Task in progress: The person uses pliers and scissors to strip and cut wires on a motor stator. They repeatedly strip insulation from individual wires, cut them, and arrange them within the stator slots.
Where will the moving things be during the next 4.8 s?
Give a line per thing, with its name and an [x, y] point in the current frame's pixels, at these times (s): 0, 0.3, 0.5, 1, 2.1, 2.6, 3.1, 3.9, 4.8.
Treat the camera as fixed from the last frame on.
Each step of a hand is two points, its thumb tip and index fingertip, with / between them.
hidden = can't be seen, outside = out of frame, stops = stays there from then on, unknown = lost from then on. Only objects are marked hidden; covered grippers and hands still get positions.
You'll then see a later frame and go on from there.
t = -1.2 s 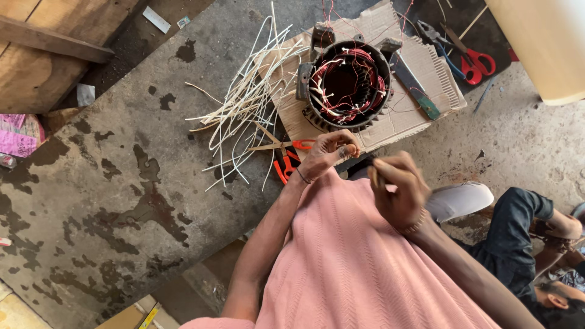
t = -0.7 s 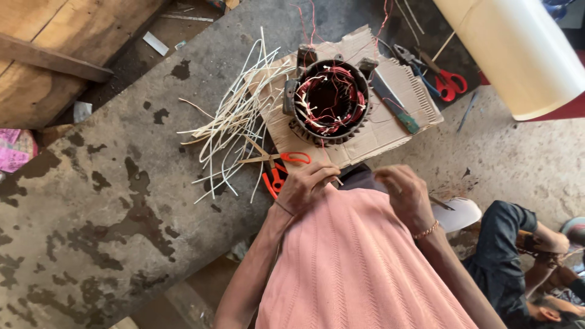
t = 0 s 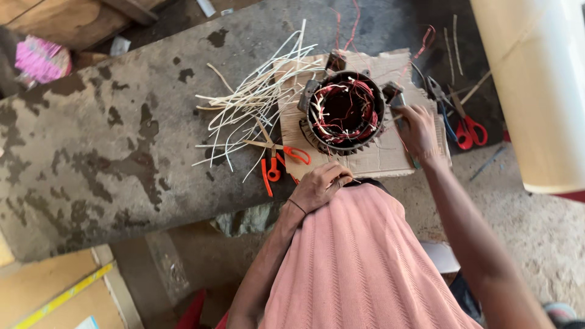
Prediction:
flat metal blade with yellow band: [433, 102] [423, 111] stops
white insulation sleeve: [456, 44] [456, 44] [456, 44] [456, 44] [456, 44] [456, 44] [458, 38] [484, 80] [408, 140]
left hand: [349, 179]/[347, 175] [358, 164]/[357, 160] [361, 160]/[358, 157] [358, 155]/[358, 152] [344, 158]/[346, 151] [311, 191]/[315, 185] [289, 212]/[265, 198] [293, 192]/[290, 179] [383, 155]/[386, 151]
right hand: [402, 119]/[396, 112] [387, 155]/[383, 146] [370, 167]/[368, 160] [377, 151]/[378, 140] [366, 168]/[365, 162] [401, 158]/[402, 153] [444, 63]/[453, 54] [440, 119]/[437, 119] [387, 169]/[385, 162]

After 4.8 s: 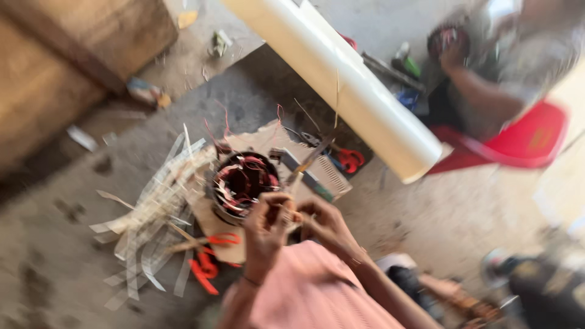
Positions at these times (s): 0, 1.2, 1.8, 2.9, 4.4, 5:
red-handled scissors: [346, 156] [346, 177] [329, 176] [337, 168] stops
white insulation sleeve: [294, 187] [302, 148] [313, 151] hidden [278, 222] [293, 201]
left hand: [292, 204]/[293, 200] [297, 153]/[293, 154] [308, 156]/[303, 159] [314, 248]/[309, 236] [265, 216]/[265, 211] [258, 223]/[255, 216]
right hand: [306, 214]/[303, 209] [349, 189]/[339, 179] [333, 187]/[318, 173] [314, 245]/[300, 232] [283, 217]/[275, 214] [321, 223]/[321, 221]

